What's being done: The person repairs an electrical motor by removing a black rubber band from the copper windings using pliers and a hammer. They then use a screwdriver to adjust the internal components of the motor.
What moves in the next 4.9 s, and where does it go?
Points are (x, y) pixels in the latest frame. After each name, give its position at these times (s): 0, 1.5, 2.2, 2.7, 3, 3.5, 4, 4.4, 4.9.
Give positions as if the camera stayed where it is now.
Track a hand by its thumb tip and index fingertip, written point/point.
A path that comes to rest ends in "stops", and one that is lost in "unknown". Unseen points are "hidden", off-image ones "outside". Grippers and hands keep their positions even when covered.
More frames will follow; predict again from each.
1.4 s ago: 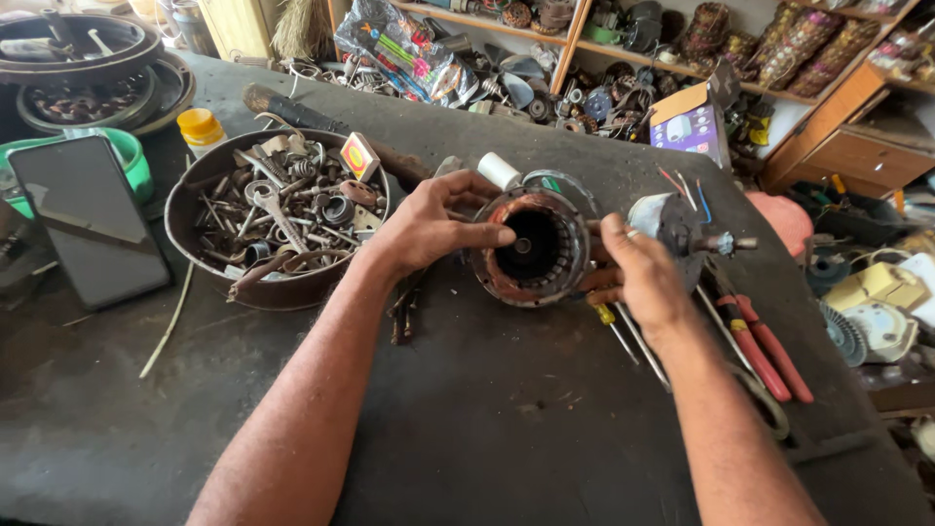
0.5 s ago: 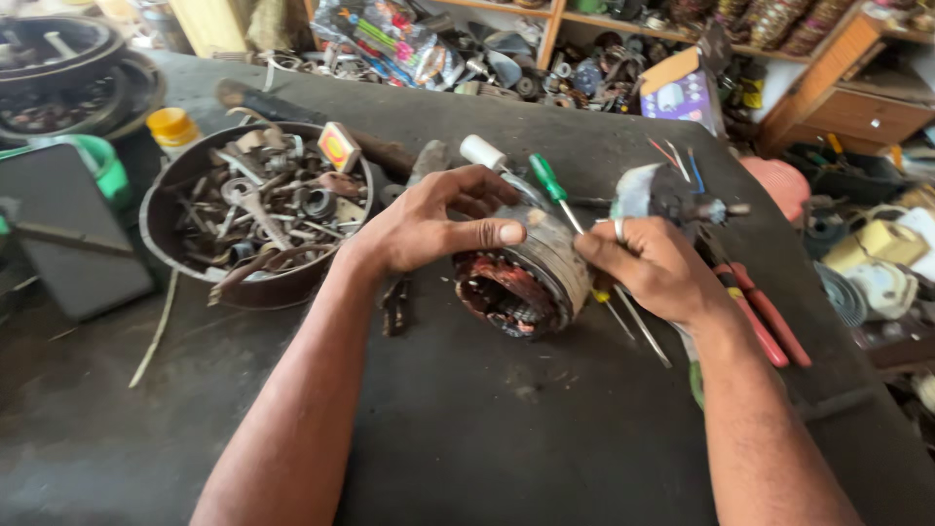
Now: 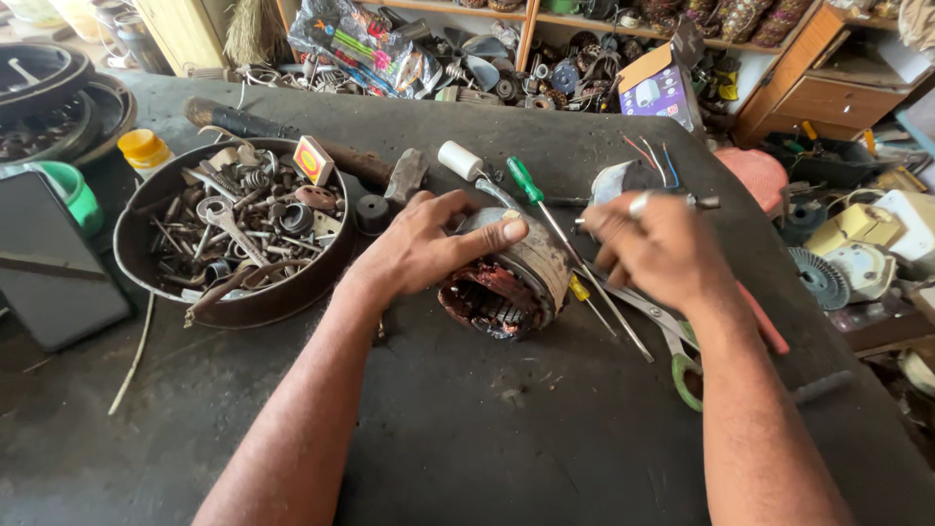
round metal motor housing with copper windings: (505, 278) (475, 271) (477, 279) (469, 278) (475, 279) (472, 275) (479, 286) (473, 265) (440, 246)
grey sleeved cable with white capacitor: (497, 190) (566, 147) (504, 217) (498, 220) (498, 218) (503, 179) (519, 194) (526, 193) (541, 171)
left hand: (514, 235)/(466, 205) (472, 217)/(456, 196) (524, 232)/(512, 198) (504, 238)/(498, 212) (513, 246)/(496, 197) (539, 262)/(482, 176) (490, 341)/(503, 221) (478, 308)/(498, 213) (509, 266)/(544, 210)
right hand: (593, 215)/(594, 236) (580, 212)/(574, 217) (544, 260)/(513, 224) (541, 264)/(534, 236) (540, 246)/(533, 235) (529, 241)/(530, 230) (555, 251)/(547, 249) (555, 251)/(544, 243) (557, 245)/(548, 239)

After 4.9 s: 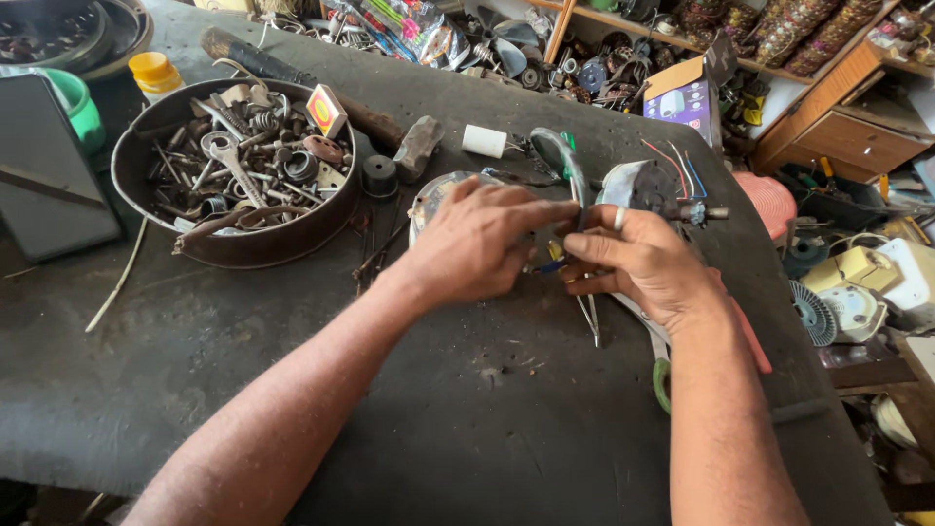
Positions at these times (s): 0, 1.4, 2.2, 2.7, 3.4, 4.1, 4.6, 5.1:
round metal motor housing with copper windings: (456, 222) (461, 227) (461, 227) (461, 227) (461, 227) (481, 248) stops
grey sleeved cable with white capacitor: (570, 161) (587, 157) (554, 179) (544, 179) (532, 185) (511, 201) stops
left hand: (523, 252)/(567, 200) (534, 279)/(538, 255) (538, 274)/(532, 257) (539, 275)/(533, 256) (536, 276)/(558, 209) (526, 250)/(530, 237) (530, 244)/(522, 225) (528, 245)/(525, 225)
right hand: (573, 238)/(565, 232) (584, 239)/(589, 214) (567, 257)/(576, 215) (569, 262)/(577, 207) (558, 258)/(566, 209) (550, 266)/(547, 253) (537, 261)/(548, 245) (550, 239)/(553, 231)

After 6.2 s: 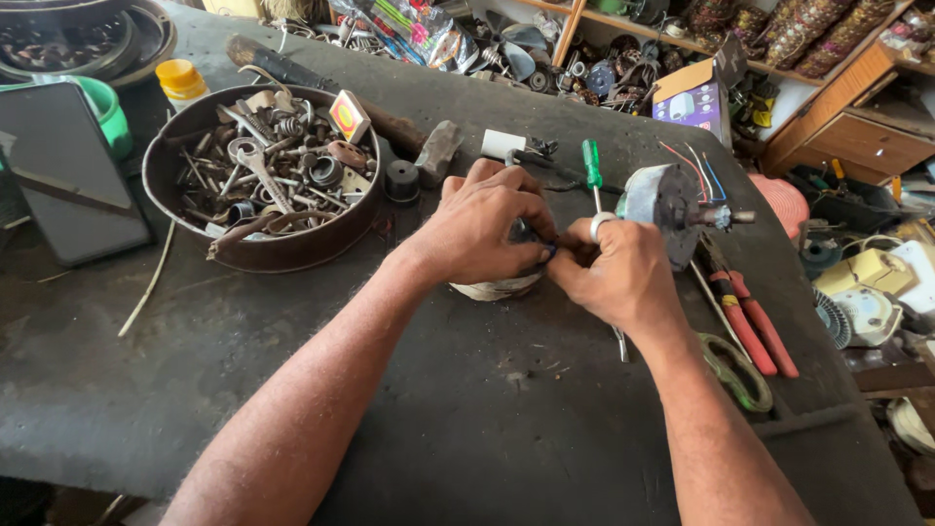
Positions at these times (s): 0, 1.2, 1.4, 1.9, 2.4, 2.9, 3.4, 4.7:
grey sleeved cable with white capacitor: (519, 216) (520, 214) (518, 216) (519, 219) (530, 218) (534, 225) (531, 225) (530, 177)
left hand: (537, 259)/(543, 238) (536, 266)/(546, 247) (537, 266)/(543, 247) (538, 266)/(545, 243) (544, 268)/(548, 234) (558, 280)/(557, 241) (551, 276)/(554, 238) (577, 283)/(549, 251)
right hand: (558, 251)/(565, 247) (574, 259)/(565, 253) (573, 264)/(570, 254) (560, 264)/(565, 249) (573, 251)/(569, 253) (579, 259)/(570, 260) (580, 264)/(569, 251) (589, 253)/(581, 252)

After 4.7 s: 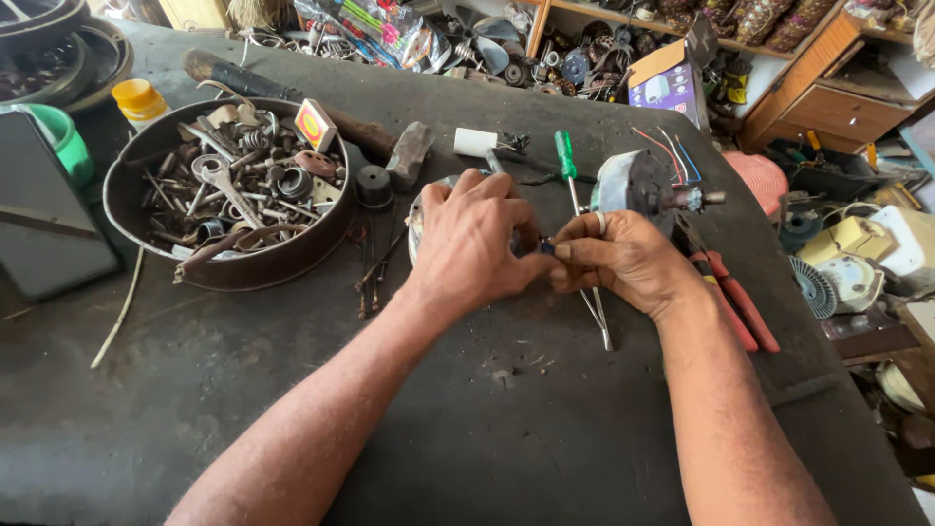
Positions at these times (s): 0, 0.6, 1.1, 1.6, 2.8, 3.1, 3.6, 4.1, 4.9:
grey sleeved cable with white capacitor: (501, 172) (525, 186) (529, 187) (538, 179) (559, 162) (566, 161) (544, 180) (521, 176) (550, 166)
left hand: (555, 277)/(524, 247) (548, 262)/(535, 249) (547, 261)/(536, 249) (542, 258)/(549, 234) (537, 257)/(533, 238) (542, 264)/(532, 244) (549, 288)/(573, 266) (538, 256)/(560, 227) (551, 255)/(560, 218)
right hand: (567, 246)/(559, 244) (559, 252)/(556, 245) (556, 249)/(552, 245) (551, 239)/(551, 234) (564, 219)/(565, 218) (565, 222)/(569, 222) (582, 232)/(561, 228) (562, 281)/(540, 220) (571, 235)/(559, 206)

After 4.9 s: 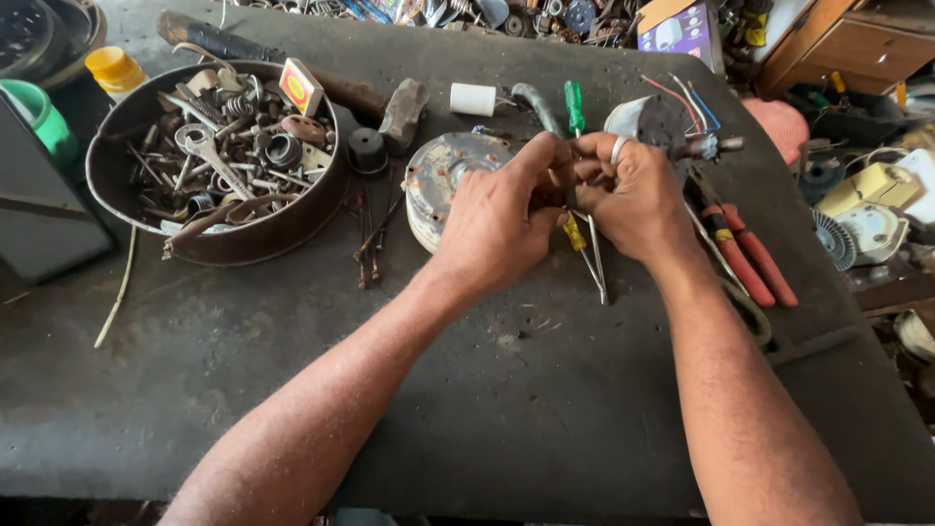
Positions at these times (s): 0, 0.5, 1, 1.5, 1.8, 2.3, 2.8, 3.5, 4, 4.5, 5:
grey sleeved cable with white capacitor: (545, 114) (536, 120) (526, 127) (528, 130) (531, 123) (513, 116) (497, 118) (527, 116) (548, 130) (540, 113) (595, 118)
left hand: (548, 211)/(556, 169) (541, 201)/(563, 174) (526, 205)/(550, 169) (546, 197)/(536, 187) (551, 184)/(539, 180) (526, 165)/(519, 137) (543, 226)/(549, 189) (543, 207)/(569, 185) (550, 207)/(557, 184) (538, 190)/(536, 180) (575, 233)/(552, 220)
right hand: (570, 190)/(556, 160) (586, 171)/(589, 136) (541, 309)/(553, 283) (517, 313)/(515, 303) (563, 225)/(566, 189) (552, 212)/(562, 150) (572, 205)/(573, 186) (578, 176)/(575, 168) (556, 211)/(554, 184) (571, 173)/(577, 149) (591, 176)/(623, 159)

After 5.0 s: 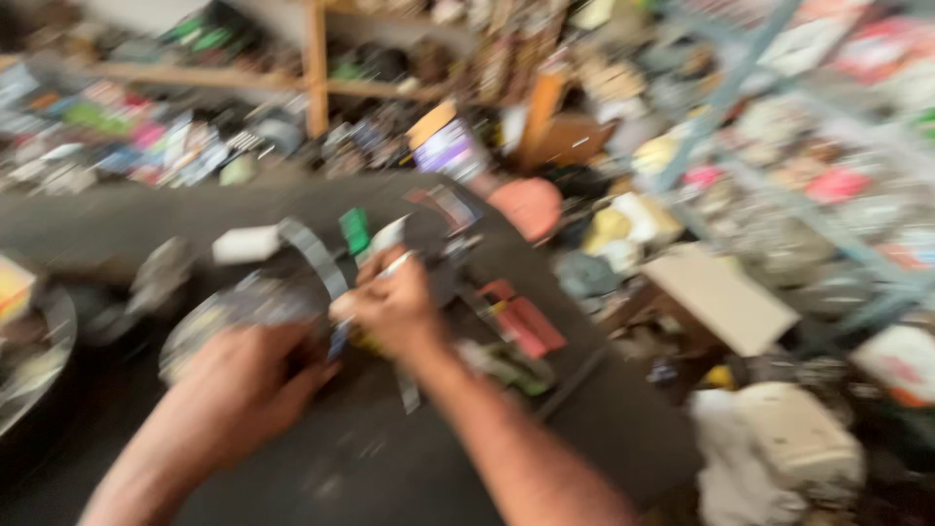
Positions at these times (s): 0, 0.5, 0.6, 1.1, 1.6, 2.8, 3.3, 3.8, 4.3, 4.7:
grey sleeved cable with white capacitor: (321, 263) (334, 257) (324, 266) (268, 285) (256, 282) (296, 264) (286, 277) (277, 266) (295, 262) (295, 266)
left hand: (331, 373)/(309, 366) (321, 380)/(303, 377) (311, 390)/(295, 390) (300, 356)/(269, 362) (317, 384)/(302, 326) (290, 356)/(303, 302) (301, 361)/(312, 305) (289, 366)/(286, 300) (298, 371)/(276, 326) (320, 376)/(306, 349)
right hand: (343, 307)/(368, 282) (355, 293)/(382, 288) (344, 298)/(369, 295) (305, 384)/(290, 351) (334, 342)/(331, 327) (333, 307)/(334, 281) (320, 319)/(313, 278) (316, 315)/(314, 306) (319, 314)/(329, 304) (319, 309)/(327, 300)

